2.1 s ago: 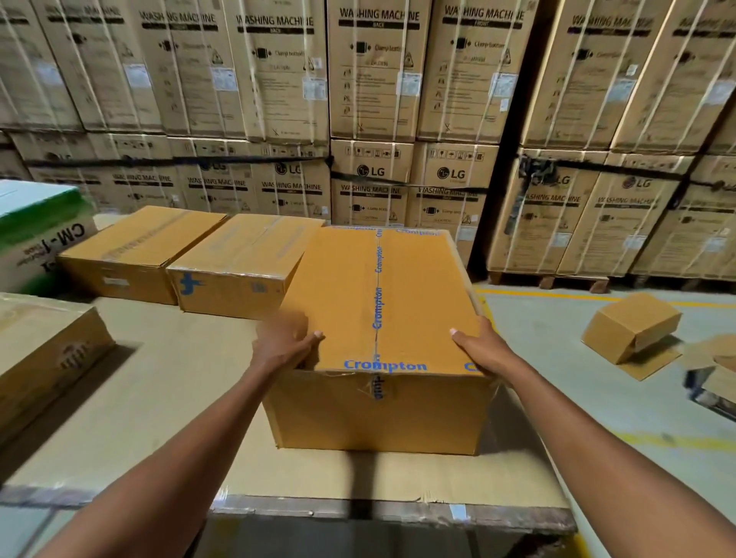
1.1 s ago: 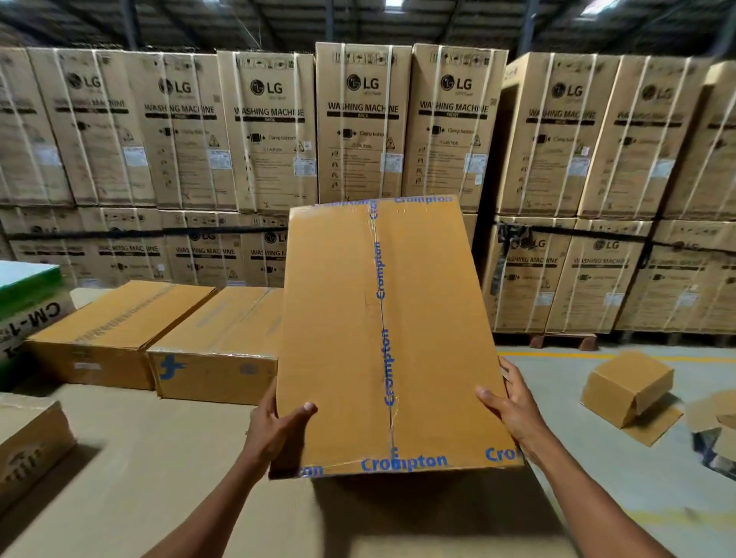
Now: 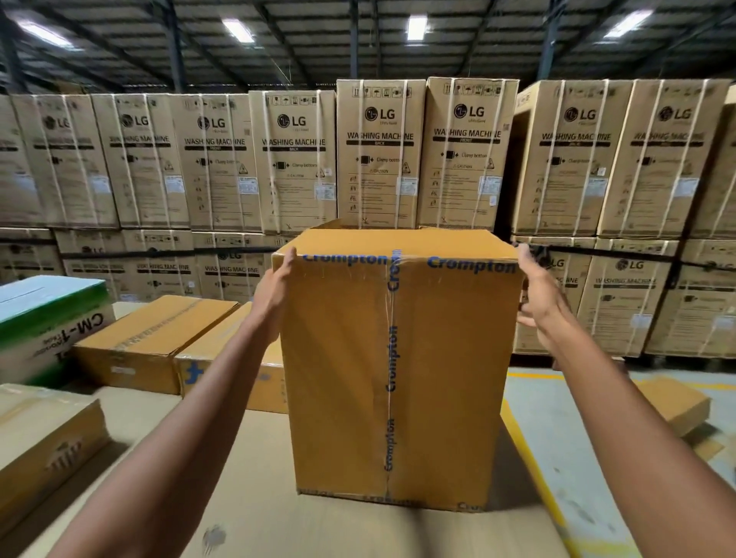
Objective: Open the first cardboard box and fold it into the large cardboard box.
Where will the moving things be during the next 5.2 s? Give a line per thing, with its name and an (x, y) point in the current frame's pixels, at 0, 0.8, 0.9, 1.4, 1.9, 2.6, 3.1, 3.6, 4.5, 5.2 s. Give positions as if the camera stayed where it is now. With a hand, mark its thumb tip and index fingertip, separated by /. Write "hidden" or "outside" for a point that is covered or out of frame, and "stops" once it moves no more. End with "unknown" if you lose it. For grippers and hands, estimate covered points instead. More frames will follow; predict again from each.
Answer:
large orange-brown Crompton cardboard box: (397, 366) (410, 335) (414, 324) (415, 345) (415, 431) (418, 439) (416, 441) (436, 455) (477, 490) (508, 530)
left hand: (291, 247)/(291, 262) (299, 274)/(295, 290) (306, 290)/(301, 300) (316, 396)/(308, 370) (319, 494)/(313, 486) (289, 462)/(241, 479) (321, 456)/(299, 433) (339, 489)/(317, 437) (348, 505)/(338, 473) (361, 536)/(353, 496)
right hand: (523, 244)/(517, 260) (529, 272)/(520, 294) (530, 290)/(520, 301) (519, 404)/(521, 384) (499, 545)/(517, 542) (602, 486)/(678, 485) (528, 465)/(539, 455) (565, 465)/(561, 450) (621, 496)/(647, 537) (664, 540)/outside

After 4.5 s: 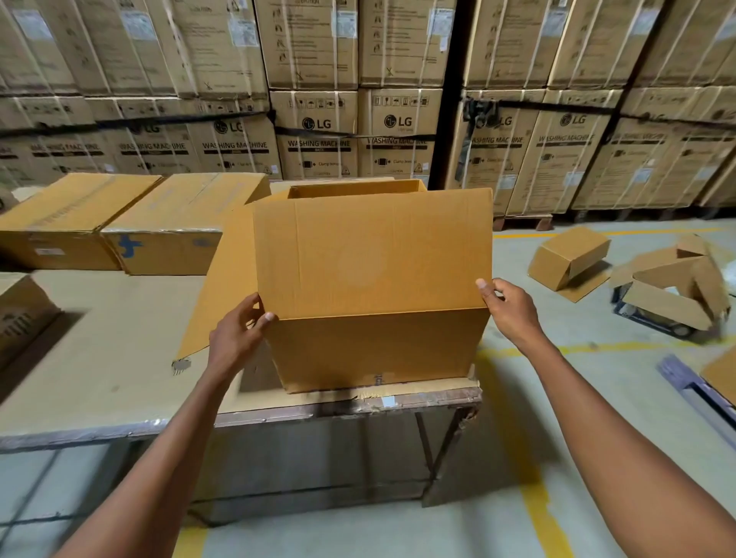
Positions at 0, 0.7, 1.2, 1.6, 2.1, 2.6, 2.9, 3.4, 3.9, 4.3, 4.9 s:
large orange-brown Crompton cardboard box: (374, 288) (377, 295) (374, 294) (375, 295) (376, 297) (374, 308) (372, 299) (370, 306) (373, 312) (390, 297) (390, 297)
left hand: (272, 312)/(264, 293) (281, 326)/(275, 304) (281, 335)/(274, 313) (280, 339)/(273, 316) (241, 329)/(272, 329) (315, 388)/(294, 334) (314, 369)/(292, 343) (318, 382)/(276, 331) (329, 372)/(293, 334) (237, 383)/(216, 360) (28, 414)/(31, 401)
right hand: (481, 279)/(497, 305) (501, 299)/(519, 325) (503, 302)/(518, 328) (505, 304)/(518, 330) (540, 291)/(506, 317) (471, 371)/(477, 322) (467, 356)/(481, 332) (466, 366)/(487, 308) (437, 343)/(439, 313) (339, 349)/(336, 328) (133, 374)/(127, 358)

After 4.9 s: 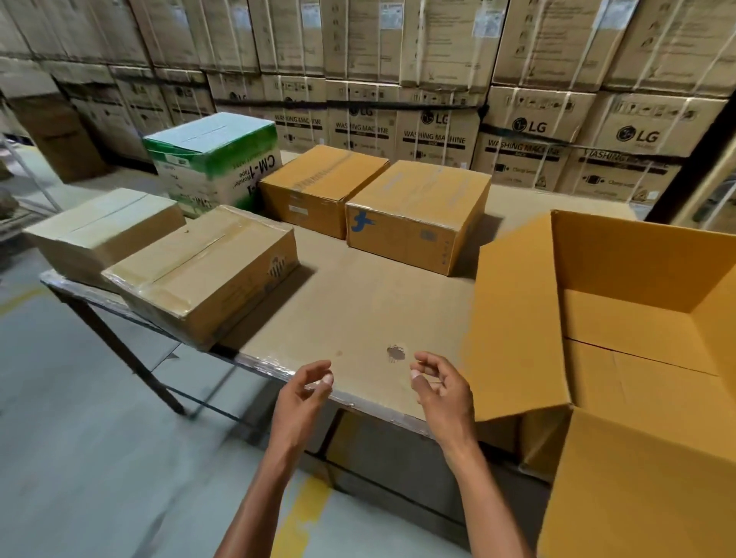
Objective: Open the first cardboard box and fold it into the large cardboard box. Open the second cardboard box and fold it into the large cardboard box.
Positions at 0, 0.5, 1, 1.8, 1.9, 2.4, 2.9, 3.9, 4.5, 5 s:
smaller cardboard box with blue Flipkart logo: (419, 214) (419, 214) (419, 214) (409, 217) (405, 224) (382, 252) (353, 282) (352, 309) (368, 234) (353, 234)
left hand: (333, 377)/(333, 364) (323, 291)/(327, 288) (358, 221)/(355, 217) (355, 210)/(349, 211) (349, 217)/(342, 220) (316, 250)/(306, 250) (274, 273)/(262, 280) (291, 266)/(289, 263) (286, 235)/(278, 215) (233, 155)/(272, 159)
right hand: (415, 373)/(415, 356) (392, 302)/(393, 292) (440, 229)/(451, 231) (447, 233)/(459, 250) (447, 239)/(457, 256) (424, 270)/(436, 293) (397, 316)/(411, 336) (395, 277)/(417, 293) (403, 258)/(424, 246) (433, 224)/(417, 221)

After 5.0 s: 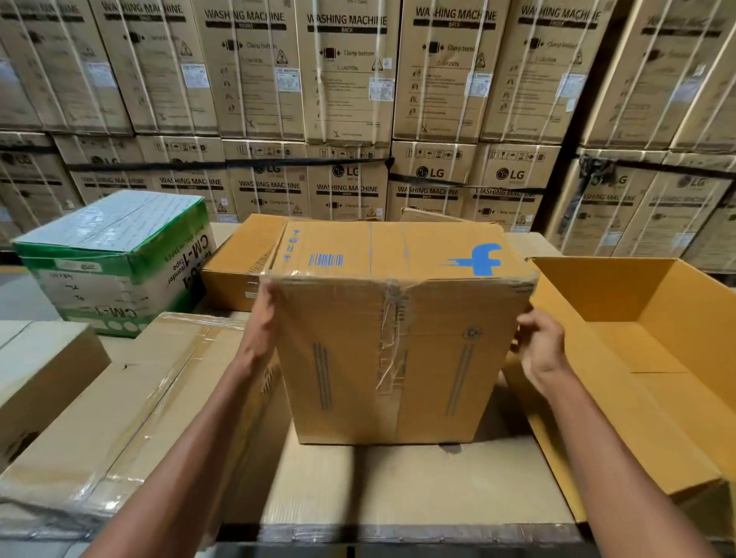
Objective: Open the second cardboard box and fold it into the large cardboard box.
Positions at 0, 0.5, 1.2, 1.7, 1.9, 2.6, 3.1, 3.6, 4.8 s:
smaller cardboard box with blue Flipkart logo: (397, 331) (397, 334) (400, 353) (400, 374) (400, 375) (395, 375) stops
left hand: (266, 277)/(298, 267) (304, 260)/(299, 275) (314, 400)/(296, 361) (321, 448)/(297, 404) (349, 430)/(323, 379) (400, 434)/(394, 410) (418, 455)/(403, 414) (339, 374)/(312, 344) (319, 394)/(300, 383)
right hand: (519, 315)/(507, 316) (497, 255)/(494, 255) (485, 406)/(507, 377) (474, 457)/(502, 422) (465, 445)/(493, 393) (449, 445)/(461, 399) (449, 447)/(461, 400) (447, 444)/(458, 400) (407, 369)/(431, 337)

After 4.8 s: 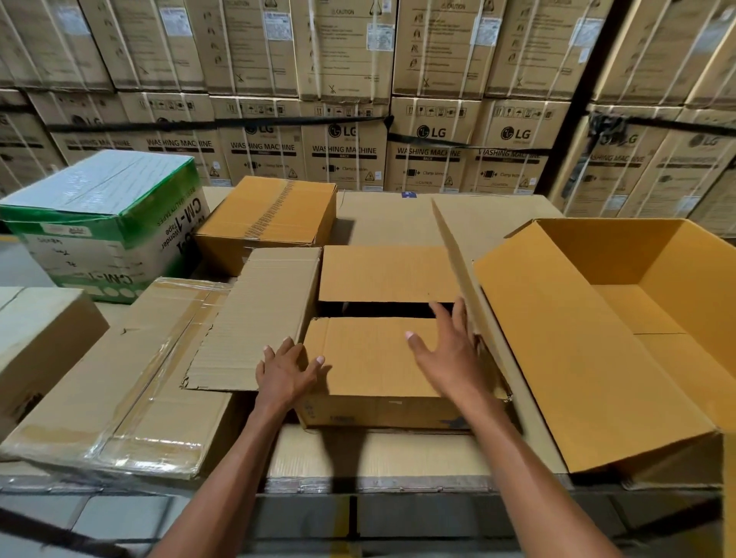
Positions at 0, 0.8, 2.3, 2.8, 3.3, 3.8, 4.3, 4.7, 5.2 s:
smaller cardboard box with blue Flipkart logo: (393, 334) (397, 339) (399, 353) (397, 342) (403, 319) (395, 329) (388, 332) (390, 331) (394, 339)
left hand: (320, 356)/(300, 346) (300, 315)/(310, 333) (394, 347)/(385, 342) (384, 292)/(371, 277) (386, 261)/(371, 230) (377, 267)/(364, 246) (269, 304)/(252, 298) (254, 309)/(219, 301) (268, 284)/(271, 265)
right hand: (409, 331)/(433, 299) (490, 334)/(503, 328) (439, 438)/(440, 394) (440, 460)/(434, 417) (440, 472)/(474, 445) (432, 444)/(432, 420) (438, 452)/(430, 408) (437, 431)/(439, 373) (504, 321)/(518, 293)

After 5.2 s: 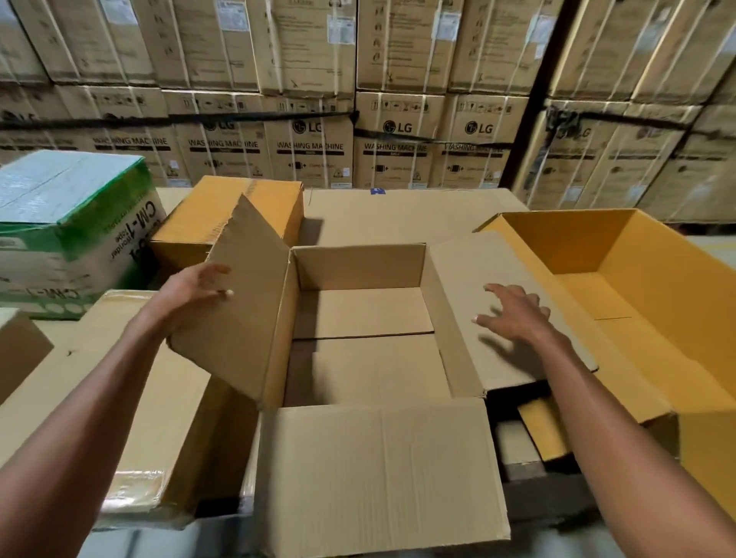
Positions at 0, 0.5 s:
right hand: (474, 317)/(486, 288) (494, 313)/(525, 294)

